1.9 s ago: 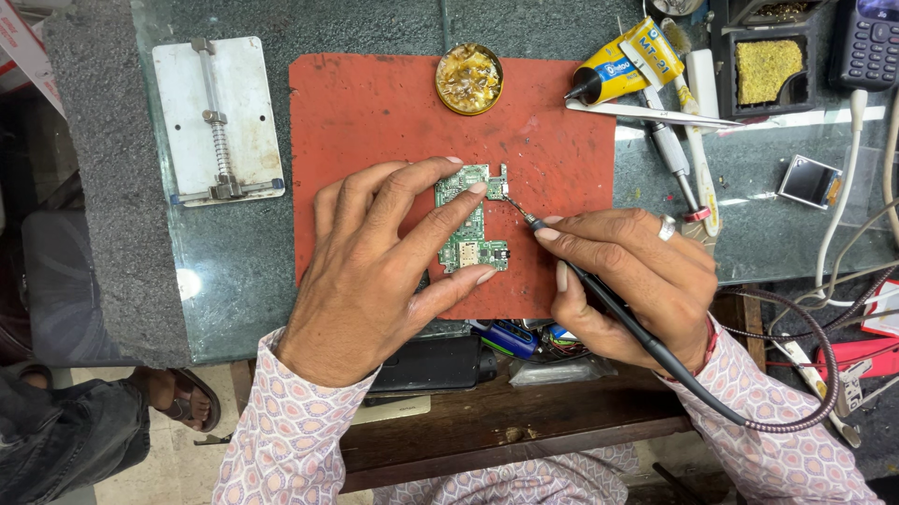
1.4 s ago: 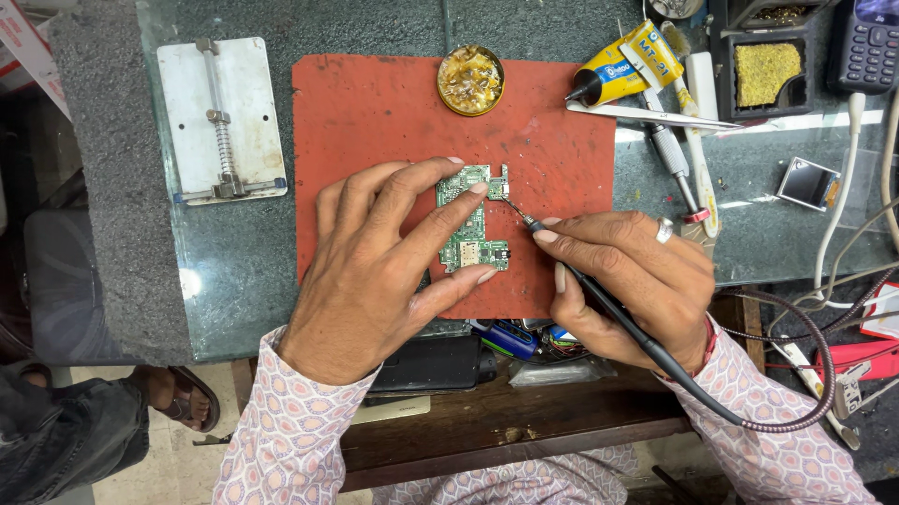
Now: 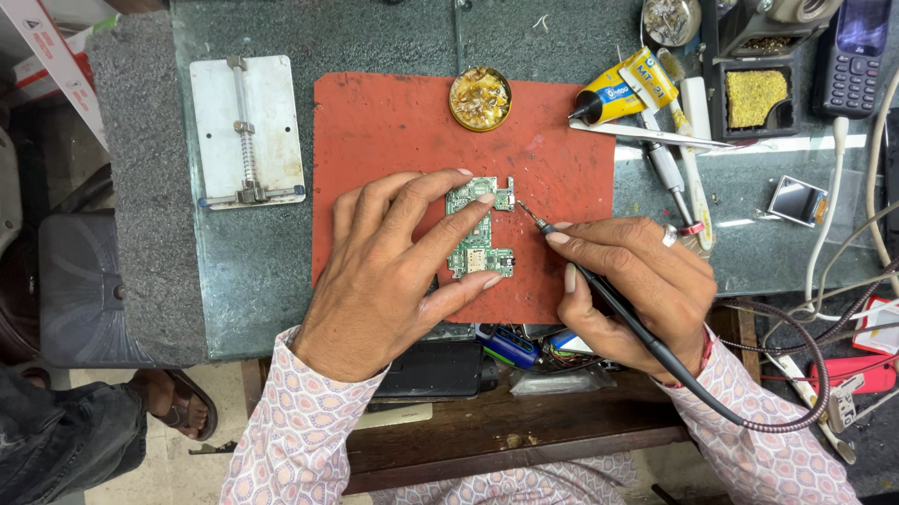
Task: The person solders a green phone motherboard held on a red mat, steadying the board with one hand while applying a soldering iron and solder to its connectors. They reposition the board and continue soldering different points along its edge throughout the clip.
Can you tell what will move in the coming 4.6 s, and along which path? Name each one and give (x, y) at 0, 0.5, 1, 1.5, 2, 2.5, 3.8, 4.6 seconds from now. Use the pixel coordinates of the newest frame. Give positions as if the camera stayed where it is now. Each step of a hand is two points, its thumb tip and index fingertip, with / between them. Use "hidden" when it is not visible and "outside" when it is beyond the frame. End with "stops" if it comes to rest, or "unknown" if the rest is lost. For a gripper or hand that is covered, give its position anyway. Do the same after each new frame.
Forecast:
black soldering iron: (620, 307) (617, 306) (621, 307) (613, 316) (607, 316) (607, 317) (610, 320) (612, 324)
left hand: (493, 286)/(484, 204) (492, 290)/(482, 208) (492, 290)/(483, 207) (495, 288)/(478, 160) (498, 284)/(479, 161) (498, 287)/(481, 165) stops
right hand: (576, 260)/(562, 237) (577, 262)/(562, 235) (579, 261)/(567, 234) (568, 278)/(551, 254) (558, 277)/(538, 255) (560, 280)/(539, 258) (561, 284)/(540, 261) (559, 287)/(542, 272)

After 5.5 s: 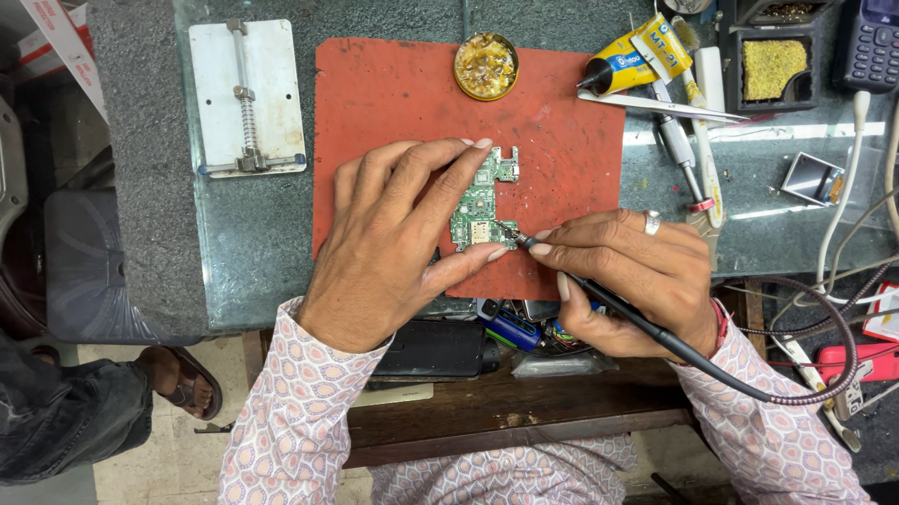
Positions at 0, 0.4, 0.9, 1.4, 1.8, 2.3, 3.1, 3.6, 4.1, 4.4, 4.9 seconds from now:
right hand: (562, 269)/(545, 253) (563, 269)/(546, 252) (562, 268)/(545, 252) (562, 262)/(546, 245) (565, 262)/(544, 238) (565, 262)/(544, 235) (562, 252)/(545, 229) (565, 255)/(542, 231) (561, 251)/(543, 229) (563, 257)/(546, 232) (563, 262)/(544, 234)

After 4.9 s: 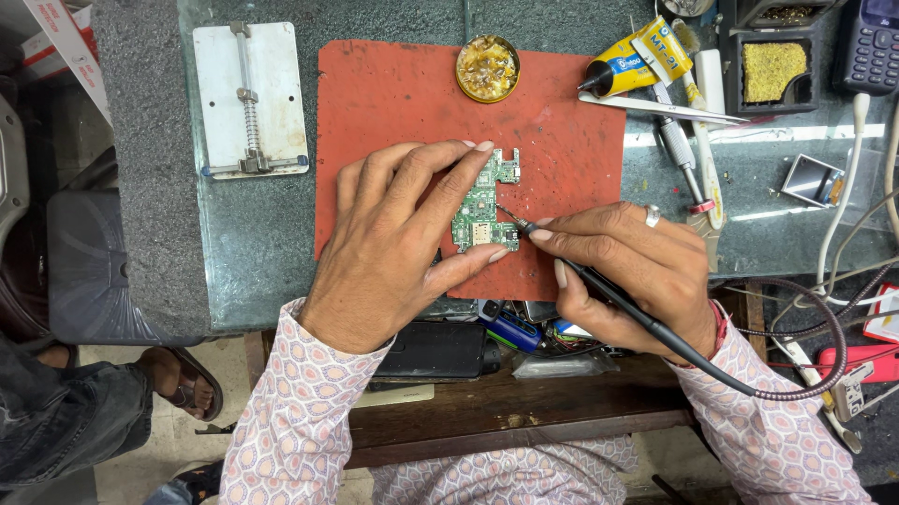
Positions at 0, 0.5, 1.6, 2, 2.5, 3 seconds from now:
black soldering iron: (615, 297) (617, 298) (621, 303) (624, 301) (624, 303) (645, 292)
right hand: (565, 263)/(546, 235) (565, 264)/(548, 239) (568, 268)/(551, 252) (571, 269)/(553, 252) (570, 267)/(551, 252) (601, 255)/(587, 234)

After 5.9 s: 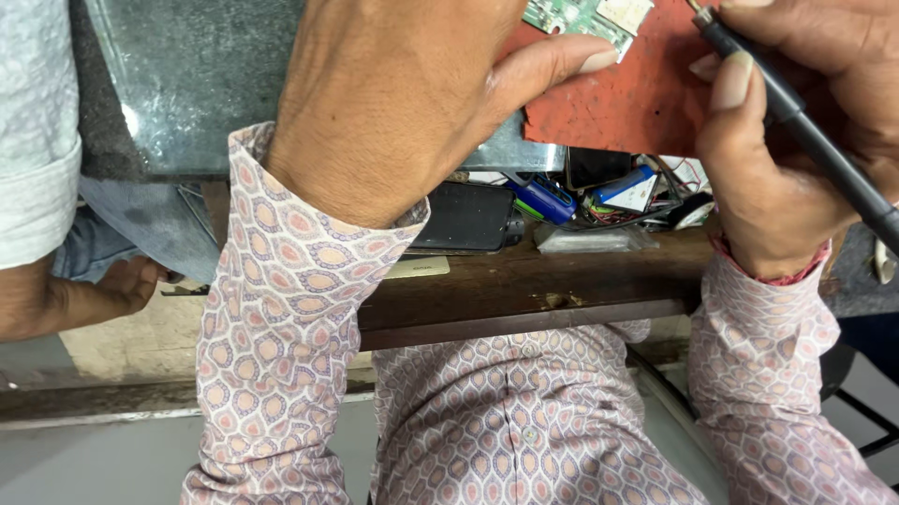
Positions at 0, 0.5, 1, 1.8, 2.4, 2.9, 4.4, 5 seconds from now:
green phone motherboard: (573, 11) (569, 7) (564, 3) (532, 20) (527, 27) (534, 30) (528, 35) (521, 35)
black soldering iron: (815, 140) (814, 168) (749, 154) (757, 146) (771, 122) (752, 131) (731, 135) (713, 134)
right hand: (749, 88)/(759, 44) (730, 84)/(735, 62) (705, 76)/(711, 45) (673, 52)/(690, 8) (661, 44)/(680, 18) (651, 58)/(675, 27) (634, 62)/(660, 32) (624, 58)/(646, 32)

